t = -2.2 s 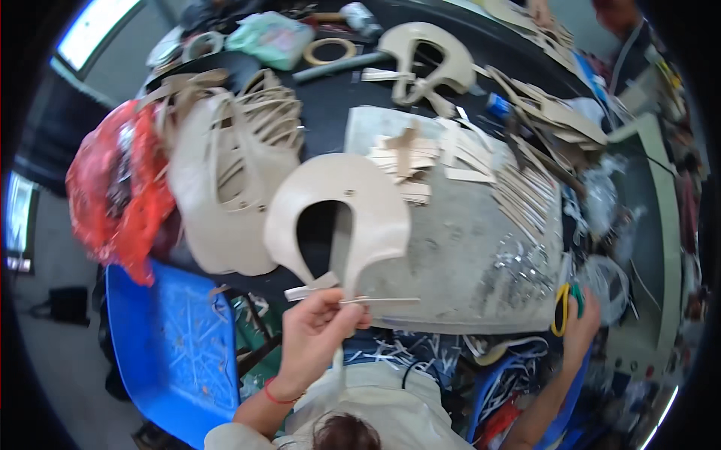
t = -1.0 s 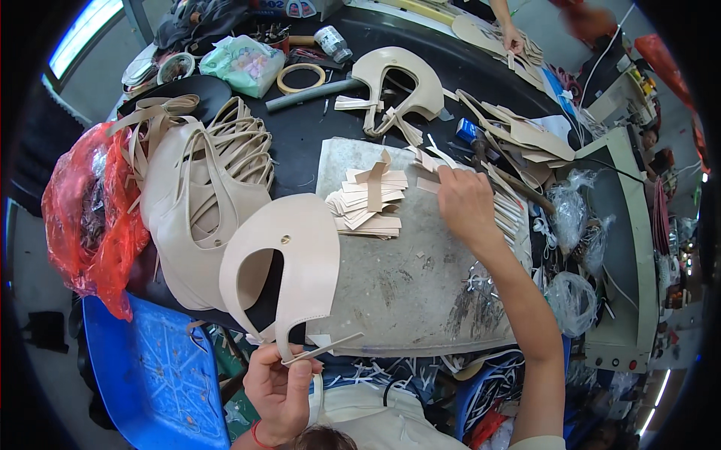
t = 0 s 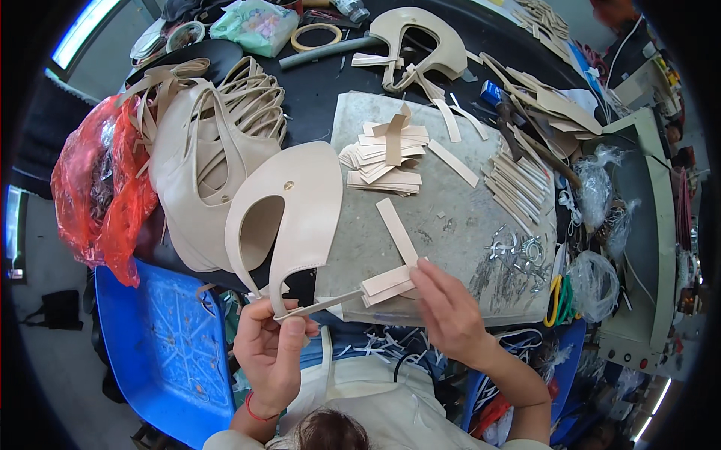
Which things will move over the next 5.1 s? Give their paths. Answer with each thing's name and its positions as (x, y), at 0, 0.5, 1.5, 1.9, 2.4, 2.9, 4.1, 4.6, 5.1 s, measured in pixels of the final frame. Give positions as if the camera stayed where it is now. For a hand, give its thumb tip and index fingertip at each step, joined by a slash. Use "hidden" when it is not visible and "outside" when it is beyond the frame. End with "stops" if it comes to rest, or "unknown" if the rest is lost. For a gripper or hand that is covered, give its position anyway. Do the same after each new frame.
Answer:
beige leather shoe upper: (288, 182) (324, 182) (363, 196) (345, 166) (352, 175) (351, 179) (382, 12) (419, 21) (419, 21)
narrow beige leather strip: (321, 305) (370, 297) (402, 312) (371, 278) (390, 286) (401, 288) (431, 135) (432, 83) (432, 83)
small stack of wide beige strips: (389, 283) (407, 255) (407, 255) (407, 255) (407, 255) (407, 255) (407, 255) (407, 255) (407, 272)
wide beige leather strip: hidden hidden (407, 293) (407, 293) (407, 293) (404, 291) (444, 141) (431, 87) (431, 87)
left hand: (294, 316)/(290, 303) (350, 311)/(343, 293) (382, 322)/(374, 312) (353, 289)/(348, 275) (375, 300)/(367, 290) (387, 295)/(374, 291) (410, 165)/(404, 145) (425, 108)/(429, 91) (381, 297)/(403, 281)
right hand: (423, 296)/(418, 274) (416, 301)/(414, 279) (437, 308)/(440, 288) (410, 289)/(409, 272) (428, 278)/(426, 265) (426, 277)/(429, 271) (476, 261)/(477, 234) (534, 186)/(534, 182) (536, 178)/(537, 173)

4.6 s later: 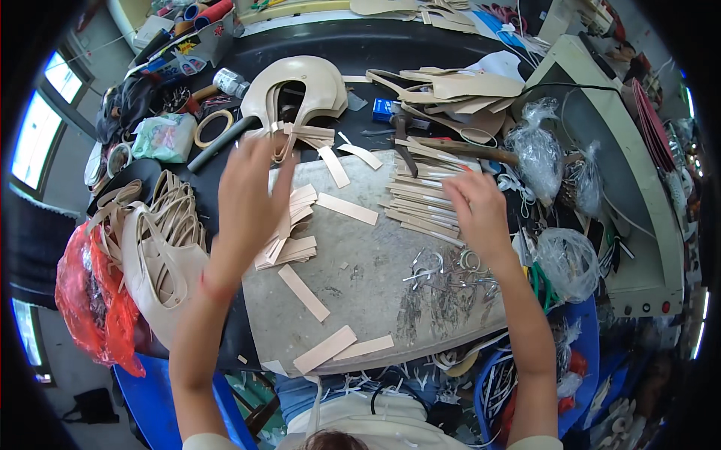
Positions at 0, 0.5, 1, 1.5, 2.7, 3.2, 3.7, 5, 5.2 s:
small stack of wide beige strips: (324, 350) (335, 325) (325, 319) stops
narrow beige leather strip: hidden hidden (329, 342) (329, 350) (274, 329) (298, 343) (301, 350) (281, 320) (315, 313)
left hand: (289, 174)/(284, 158) (320, 352)/(328, 336) (338, 353)/(341, 340) (335, 355)/(337, 348) (265, 334)/(272, 327) (293, 345)/(299, 339) (294, 352)/(303, 343) (279, 333)/(276, 319) (182, 262)/(168, 258)
right hand: (448, 191)/(446, 186) (448, 180)/(449, 173) (353, 347)/(349, 335) (353, 359)/(339, 341) (402, 396)/(389, 384) (439, 298)/(441, 300) (440, 294)/(440, 290) (319, 335)/(297, 321) (327, 324)/(318, 314)

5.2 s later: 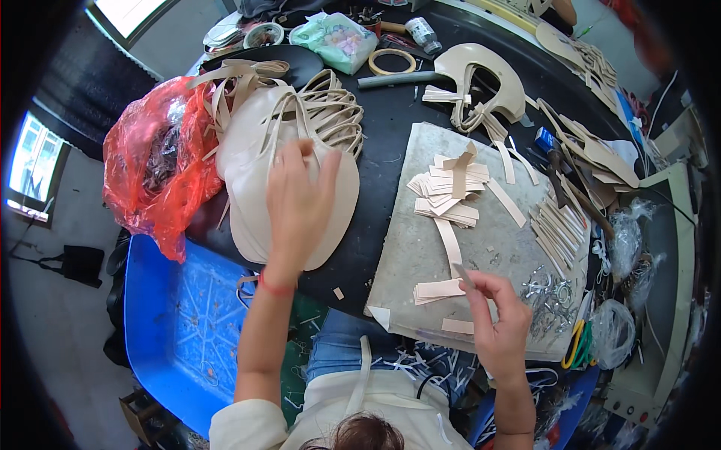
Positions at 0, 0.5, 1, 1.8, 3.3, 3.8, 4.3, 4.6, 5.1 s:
beige leather shoe upper: (315, 219) (314, 212) (327, 330) (390, 356) (368, 319) (361, 318) (366, 314) (279, 323) (277, 244)
wide beige leather strip: hidden hidden hidden hidden (450, 283) (459, 284) (453, 327) (355, 298) (358, 219)
narrow beige leather strip: (465, 277) (450, 261) (437, 284) (394, 312) (455, 314) (453, 291) (449, 324) (351, 294) (356, 217)
left hand: (333, 162)/(314, 149) (329, 142)/(307, 126) (324, 284)/(324, 255) (383, 311)/(383, 290) (431, 320)/(427, 310) (441, 292)/(434, 279) (422, 333)/(421, 314) (309, 294)/(310, 262) (367, 244)/(373, 220)
right hand: (470, 291)/(470, 279) (465, 287)/(464, 269) (456, 298)/(450, 287) (408, 322)/(408, 314) (480, 310)/(484, 300) (477, 288)/(482, 281) (438, 337)/(441, 321) (506, 268)/(509, 256) (557, 251)/(559, 245)

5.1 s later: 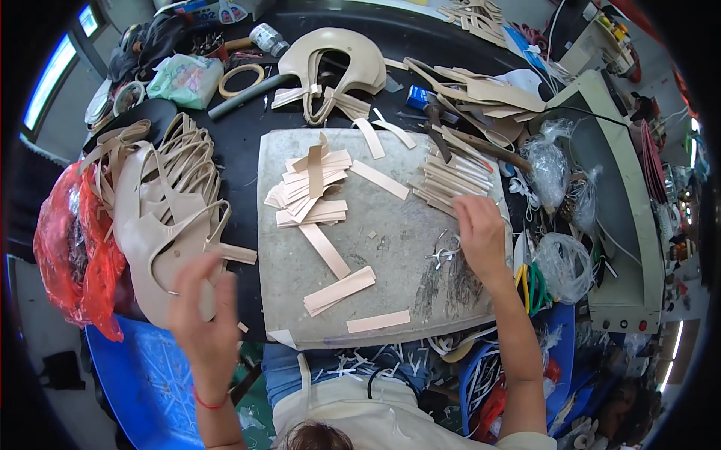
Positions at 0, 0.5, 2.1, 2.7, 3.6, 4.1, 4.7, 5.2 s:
beige leather shoe upper: (175, 287) (175, 287) (175, 287) (175, 287) (175, 287) (157, 350) (187, 229) (190, 227)
wide beige leather strip: (233, 253) (233, 253) (233, 253) (233, 253) (233, 253) (215, 376) hidden hidden
narrow beige leather strip: (231, 251) (231, 251) (231, 251) (231, 251) (231, 251) (213, 373) hidden hidden
narrow beige leather strip: (445, 205) (350, 295) (344, 311) (340, 306) (339, 286) (333, 266) (251, 308) (246, 332)
left hand: (231, 279)/(225, 256) (364, 309)/(364, 299) (339, 317)/(346, 313) (339, 310)/(351, 306) (272, 292)/(267, 279) (120, 278)/(104, 241) (245, 334)/(227, 297) (245, 343)/(232, 316)
right hand: (458, 207)/(458, 200) (379, 306)/(376, 291) (481, 291)/(478, 283) (385, 329)/(383, 313) (355, 305)/(340, 286) (354, 284)/(349, 274) (275, 313)/(266, 302) (253, 329)/(249, 322)

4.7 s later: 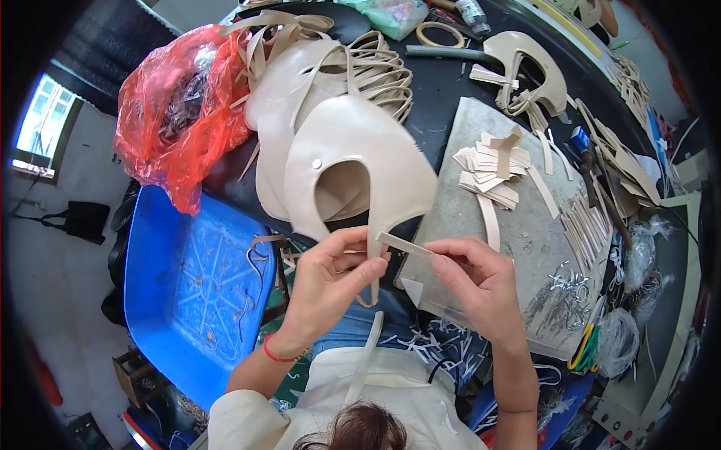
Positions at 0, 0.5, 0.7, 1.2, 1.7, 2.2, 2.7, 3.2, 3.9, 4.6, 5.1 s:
beige leather shoe upper: (358, 137) (361, 137) (360, 138) (364, 139) (368, 137) (388, 150) (510, 201) (494, 200) (572, 79) (533, 52) (533, 52)
small stack of wide beige strips: (484, 268) (484, 268) (484, 268) (484, 268) (484, 268) (484, 268) (484, 268) (484, 268) (484, 268) (499, 267) (503, 254)
wide beige leather strip: (502, 312) (502, 312) (502, 312) (502, 312) (502, 312) (502, 312) (502, 312) (498, 316) (530, 205) (538, 118) (538, 118)
wide beige leather strip: hidden hidden hidden (353, 252) (355, 249) (371, 262) (433, 310) (411, 318) (463, 179) (486, 79) (486, 79)
narrow beige leather strip: hidden hidden hidden hidden hidden (357, 270) (382, 298) (403, 321) hidden hidden hidden
narrow beige leather strip: (410, 247) (387, 269) (388, 269) (399, 275) (407, 271) (426, 283) (504, 320) (494, 313) (529, 205) (539, 115) (539, 115)
left hand: (382, 270)/(374, 224) (377, 279)/(373, 245) (366, 270)/(369, 240) (372, 275)/(379, 258) (378, 271)/(381, 259) (403, 289)/(404, 275) (486, 327)/(488, 312) (484, 311)/(480, 299) (539, 264)/(547, 244) (483, 264)/(502, 250) (474, 273)/(497, 262)
right hand: (436, 263)/(430, 249) (397, 269)/(394, 260) (396, 271)/(393, 263) (393, 279)/(397, 260) (410, 275)/(425, 259) (461, 286)/(478, 258) (520, 322)/(526, 316) (511, 320)/(525, 316) (540, 318)/(550, 303) (585, 236)/(587, 231) (592, 237)/(595, 232)

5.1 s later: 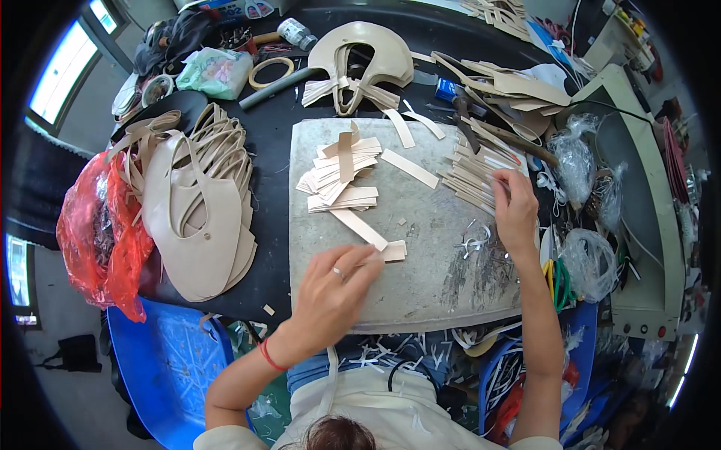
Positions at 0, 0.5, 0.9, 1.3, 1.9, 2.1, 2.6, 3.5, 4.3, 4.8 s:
small stack of wide beige strips: (385, 252) (370, 254) stops
narrow beige leather strip: hidden (478, 202) (393, 284) (385, 312) (371, 290) (372, 293) (372, 287) (374, 288) (380, 290) (381, 295)
left hand: (365, 282)/(379, 264) (407, 306)/(416, 289) (401, 296)/(405, 289) (387, 316)/(389, 313) (355, 289)/(368, 281) (360, 293)/(372, 285) (358, 289)/(371, 281) (361, 289)/(373, 281) (372, 292)/(383, 284) (370, 296)/(381, 286)
right hand: (498, 180)/(499, 173) (498, 200)/(496, 190) (425, 294)/(423, 283) (410, 311)/(411, 299) (505, 279)/(507, 261) (500, 271)/(500, 255) (498, 277)/(496, 264) (499, 267)/(495, 255) (420, 318)/(418, 294) (419, 312)/(426, 288)

